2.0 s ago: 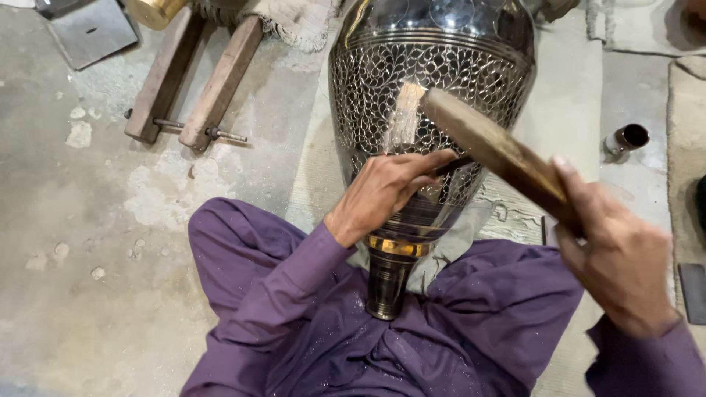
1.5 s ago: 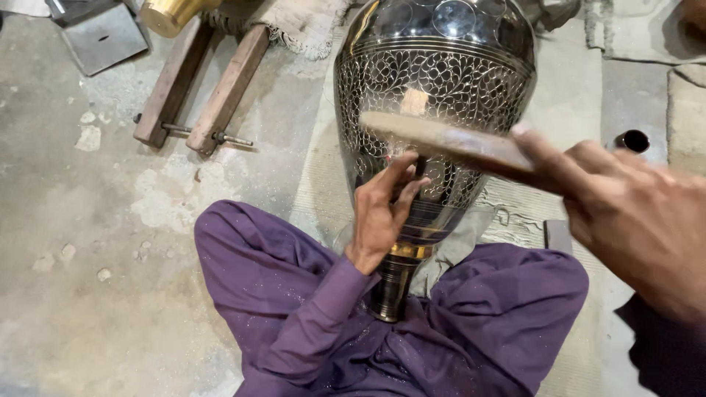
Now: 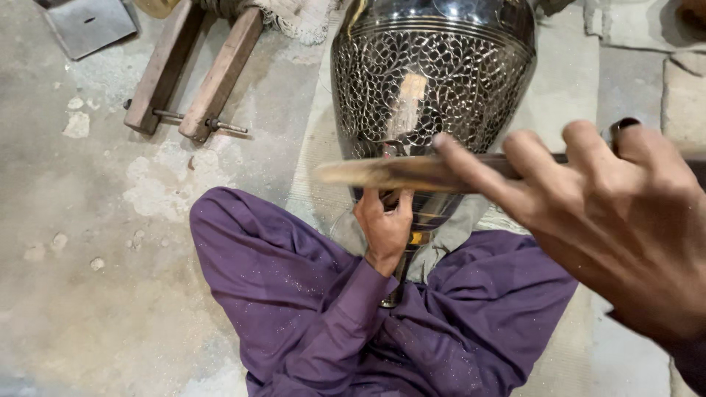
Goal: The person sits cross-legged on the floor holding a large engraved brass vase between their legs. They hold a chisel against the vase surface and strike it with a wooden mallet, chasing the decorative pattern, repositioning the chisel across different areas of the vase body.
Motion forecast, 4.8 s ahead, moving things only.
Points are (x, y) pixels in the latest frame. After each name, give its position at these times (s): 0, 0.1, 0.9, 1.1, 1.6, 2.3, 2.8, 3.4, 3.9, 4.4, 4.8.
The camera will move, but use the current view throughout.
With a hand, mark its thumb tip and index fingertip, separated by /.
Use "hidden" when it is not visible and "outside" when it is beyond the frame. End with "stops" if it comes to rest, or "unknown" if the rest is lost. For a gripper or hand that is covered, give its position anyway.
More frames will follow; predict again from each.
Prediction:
wooden mallet stick: (463, 173) (411, 188) (445, 199) (458, 201) (592, 127) (512, 112) (458, 107) (494, 123) (516, 141) (616, 185) (532, 189)
dark metal chisel: (390, 198) hidden hidden hidden (438, 140) (415, 148) (415, 151) (433, 147) (458, 156) (470, 177) (470, 178)
left hand: (406, 185)/(392, 170) (406, 186)/(396, 175) (416, 198)/(415, 179) (416, 191)/(413, 179) (432, 158)/(437, 112) (422, 164)/(413, 126) (424, 165)/(415, 132) (427, 163)/(432, 124) (439, 171)/(469, 135) (443, 172)/(488, 163) (444, 171)/(482, 162)
right hand: (504, 165)/(439, 133) (501, 170)/(438, 139) (531, 197)/(462, 169) (540, 204)/(485, 174) (548, 219)/(594, 183) (551, 193)/(578, 155) (540, 145)/(538, 98) (560, 161)/(561, 119) (548, 201)/(574, 175) (541, 231)/(559, 232) (532, 240)/(549, 236)

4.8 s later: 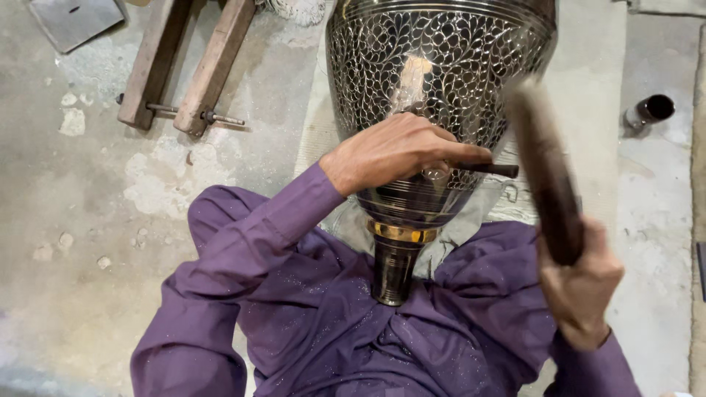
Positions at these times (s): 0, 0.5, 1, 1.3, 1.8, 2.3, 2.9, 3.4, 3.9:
wooden mallet stick: (547, 176) (548, 130) (512, 106) (493, 108) (476, 111) (497, 139) (548, 133) (525, 100) (531, 115)
dark metal chisel: (480, 168) (469, 146) (438, 137) (426, 140) (418, 144) (420, 160) (428, 145) (429, 142) (445, 140)
left hand: (451, 161)/(493, 151) (440, 157)/(471, 130) (432, 154)/(433, 115) (428, 156)/(420, 121) (424, 160)/(414, 128) (423, 165)/(418, 145) (426, 163)/(424, 128) (427, 159)/(427, 123) (436, 159)/(445, 125)
right hand: (546, 230)/(564, 226) (575, 192)/(601, 170) (598, 156)/(603, 107) (584, 144)/(574, 89) (572, 142)/(548, 91) (592, 175)/(575, 127) (562, 202)/(603, 151) (581, 172)/(590, 106) (586, 175)/(586, 111)

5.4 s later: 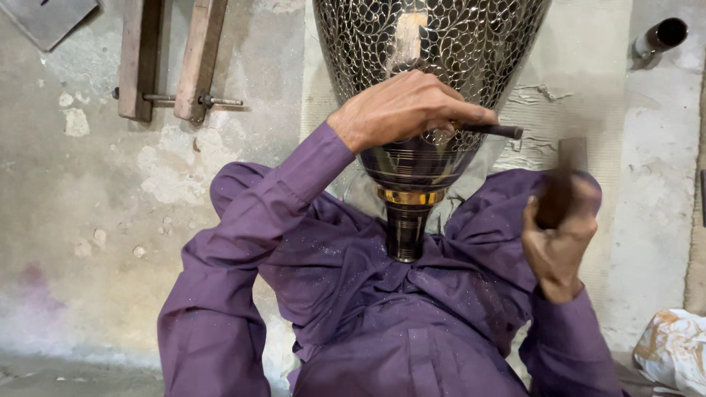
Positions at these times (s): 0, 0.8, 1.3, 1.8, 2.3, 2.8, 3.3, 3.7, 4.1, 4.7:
wooden mallet stick: (563, 165) (594, 107) (555, 79) (562, 63) (499, 67) (585, 79) (589, 112) (559, 162) (599, 166) (581, 151)
dark metal chisel: (483, 129) (478, 107) (450, 95) (431, 89) (422, 97) (452, 82) (484, 98) (487, 126) (493, 129) (495, 136)
left hand: (457, 123)/(502, 113) (448, 119)/(478, 90) (437, 117)/(444, 77) (436, 108)/(426, 71) (430, 110)/(414, 75) (441, 106)/(446, 63) (451, 120)/(481, 79) (451, 122)/(496, 103) (458, 122)/(504, 109) (469, 122)/(504, 117)
right hand: (530, 198)/(565, 181) (575, 168)/(612, 133) (622, 124)/(623, 81) (617, 109)/(611, 49) (597, 111)/(589, 75) (597, 124)/(600, 102) (584, 156)/(610, 119) (544, 192)/(578, 167) (531, 203)/(577, 187) (516, 204)/(549, 198)

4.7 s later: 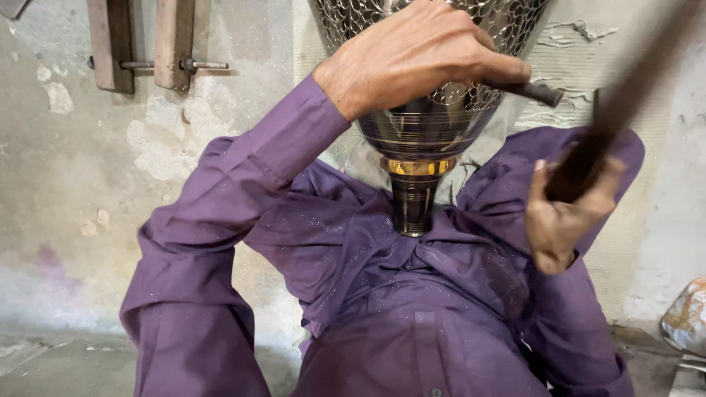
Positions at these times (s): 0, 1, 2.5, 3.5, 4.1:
wooden mallet stick: (623, 99) (680, 43) outside outside outside
dark metal chisel: (518, 88) (508, 31) (467, 30) (429, 42) (438, 15)
left hand: (487, 72)/(531, 63) (470, 54)/outside (453, 63)/(459, 6) (436, 69)/(422, 24) (447, 45)/outside
right hand: (540, 166)/(580, 158) (640, 107)/(655, 86) (661, 54)/(671, 37) (601, 38)/outside (655, 0)/outside

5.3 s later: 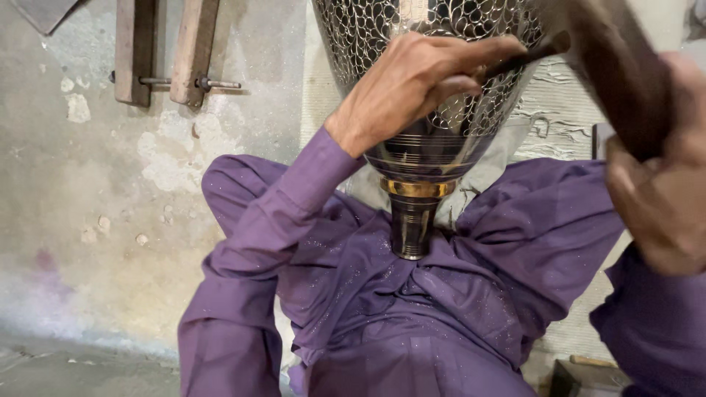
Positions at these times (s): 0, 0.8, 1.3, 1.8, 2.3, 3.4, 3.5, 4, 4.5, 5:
wooden mallet stick: (612, 66) (606, 104) (632, 136) (631, 153) (664, 157) (677, 62) (686, 55) (586, 14) (519, 31) (467, 14)
dark metal chisel: (516, 61) (522, 93) (518, 116) (519, 112) (526, 81) (472, 45) (452, 53) (432, 64) (430, 73) (416, 74)
left hand: (482, 91)/(519, 35) (483, 94)/(535, 79) (487, 105)/(537, 95) (490, 100)/(527, 93) (478, 84)/(534, 53) (457, 76)/(464, 29) (453, 74)/(449, 29) (443, 83)/(424, 44) (440, 82)/(420, 54) (439, 88)/(410, 56)
right hand: (629, 131)/(650, 88) (536, 176)/(575, 156) (526, 189)/(581, 179) (532, 189)/(572, 187) (586, 166)/(642, 143) (644, 142)/(654, 131) (633, 126)/(644, 110) (642, 85)/(655, 59) stops

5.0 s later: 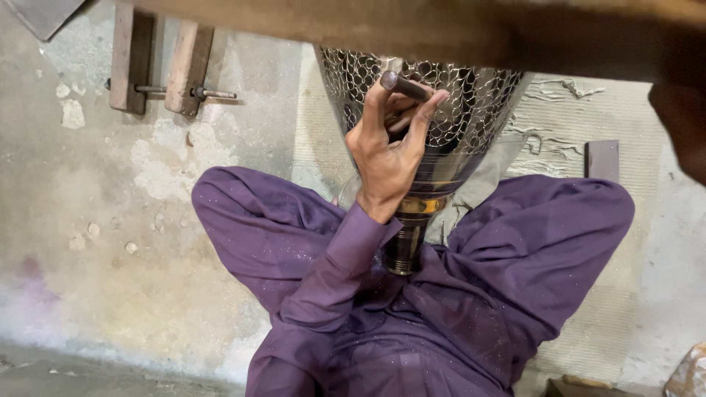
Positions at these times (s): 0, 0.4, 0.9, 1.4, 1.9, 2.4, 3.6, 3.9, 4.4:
wooden mallet stick: (463, 31) (484, 49) (504, 48) (575, 34) (596, 77) (606, 142) (608, 137) (641, 198) (591, 98)
dark metal chisel: (410, 89) (420, 99) (428, 92) (471, 64) (514, 84) (514, 127) (515, 116) (517, 110) (491, 56)
left hand: (433, 103)/(405, 72) (434, 104)/(418, 89) (439, 102)/(420, 75) (461, 90)/(467, 39) (477, 106)/(518, 60) (485, 106)/(528, 103) (486, 103)/(530, 98) (488, 99)/(532, 85) (457, 82)/(492, 40)
right hand: (637, 106)/(651, 79) (641, 104)/(653, 75) (640, 105)/(654, 75) (644, 107)/(657, 78) (620, 154)/(649, 122) (557, 188)/(594, 176) (529, 199)/(569, 194) (542, 192)/(592, 181) (544, 187)/(587, 159)

